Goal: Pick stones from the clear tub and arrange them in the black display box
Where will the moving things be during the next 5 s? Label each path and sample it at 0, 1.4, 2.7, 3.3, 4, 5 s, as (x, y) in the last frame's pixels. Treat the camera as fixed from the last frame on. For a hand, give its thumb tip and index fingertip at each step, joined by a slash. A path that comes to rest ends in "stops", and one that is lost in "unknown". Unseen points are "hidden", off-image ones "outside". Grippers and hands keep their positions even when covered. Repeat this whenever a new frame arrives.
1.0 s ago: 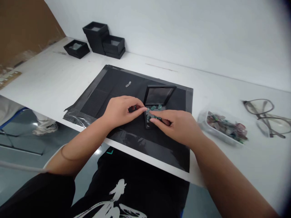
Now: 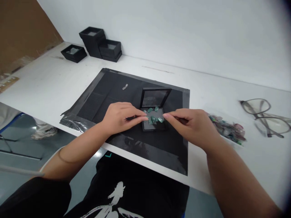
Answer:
left hand: (147, 120)/(145, 117) (149, 124)/(150, 122) (125, 95)/(125, 91) (127, 98)/(127, 95) (130, 102)/(129, 100) (133, 110)/(132, 109)
right hand: (164, 116)/(169, 125) (160, 124)/(160, 123) (162, 114)/(164, 115) (160, 112)/(163, 113) (163, 111)/(159, 108) (163, 108)/(157, 107)

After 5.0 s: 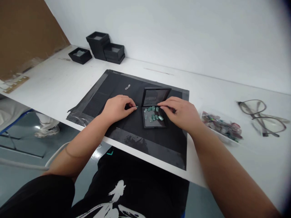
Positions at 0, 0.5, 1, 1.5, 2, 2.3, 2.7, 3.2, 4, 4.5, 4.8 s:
flat green stone: (136, 107) (152, 119) (153, 124) (152, 126) (158, 123) hidden hidden (249, 170) hidden hidden hidden
left hand: (135, 108)/(134, 108) (147, 117)/(148, 119) (151, 125)/(151, 122) (153, 127)/(154, 124) (162, 122)/(161, 123) unknown
right hand: (163, 106)/(158, 106) (155, 122)/(150, 115) (153, 130)/(151, 122) (152, 128)/(150, 124) (164, 129)/(159, 121) unknown

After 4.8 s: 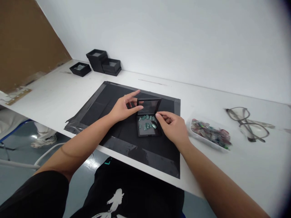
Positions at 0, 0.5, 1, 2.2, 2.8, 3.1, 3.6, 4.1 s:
black display box with green stones: (149, 119) (149, 125) (149, 122) (148, 122) (155, 125) (156, 121) (157, 125) (160, 119)
left hand: (142, 108)/(140, 90) (143, 117)/(146, 116) (141, 136)/(151, 124) (142, 124)/(149, 120) (141, 119)/(146, 122) (139, 115)/(144, 117) (145, 124)/(144, 119) (142, 102)/(151, 111)
right hand: (157, 114)/(156, 115) (166, 114)/(159, 113) (151, 133)/(156, 135) (162, 124)/(155, 118) (165, 125)/(158, 120) (164, 124)/(160, 118) (166, 126)/(160, 115) (171, 122)/(166, 112)

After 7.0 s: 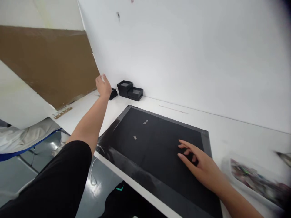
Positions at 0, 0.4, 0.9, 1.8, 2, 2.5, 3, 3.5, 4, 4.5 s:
empty black display box: (135, 92) (135, 92) (135, 92) (135, 92) (135, 92) (135, 92) (138, 92) (158, 93) (223, 156) (200, 163)
right hand: (181, 153)/(179, 141) (182, 159)/(177, 146) (182, 162)/(177, 147) (180, 158)/(176, 149) (180, 158)/(176, 148) (181, 158)/(176, 149) (182, 159)/(177, 150) (182, 158)/(178, 148) (210, 157)/(211, 160) (207, 164)/(204, 169)

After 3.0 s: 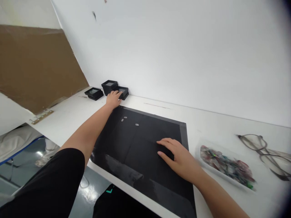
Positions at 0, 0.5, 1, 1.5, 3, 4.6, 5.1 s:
empty black display box: (123, 91) (139, 91) (188, 143) (170, 150) (157, 145) (152, 139) (152, 139)
left hand: (122, 98)/(122, 93) (144, 97)/(143, 96) (200, 145)/(189, 141) (171, 186)/(186, 135) (146, 147)/(162, 122) (164, 145)/(159, 135) (164, 168)/(163, 170)
right hand: (160, 151)/(157, 143) (160, 149)/(157, 141) (179, 144)/(180, 147) (174, 151)/(174, 156) (173, 173)/(171, 175) (225, 155)/(222, 152) (217, 154)/(216, 156)

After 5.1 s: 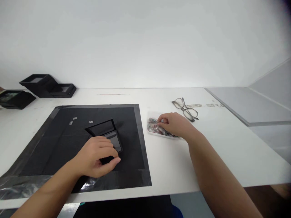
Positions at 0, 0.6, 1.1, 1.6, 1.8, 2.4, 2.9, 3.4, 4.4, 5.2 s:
long pale translucent stone: hidden hidden hidden (177, 133) (181, 123) (188, 134) hidden hidden (112, 172) (99, 146)
left hand: (117, 158)/(116, 160) (110, 164)/(123, 152) (113, 161)/(123, 153) (120, 166)/(124, 161) (120, 167)/(124, 161) (120, 163)/(122, 160) (127, 158)/(128, 152) (130, 159)/(130, 146) (111, 190)/(121, 163) (97, 149)/(99, 142)
right hand: (159, 123)/(159, 125) (159, 131)/(159, 131) (160, 123)/(158, 121) (175, 135)/(171, 132) (175, 126)/(173, 124) (176, 138)/(182, 141) (134, 134)/(130, 135) (127, 151)/(122, 158) (135, 149)/(125, 157) (131, 153)/(123, 157)

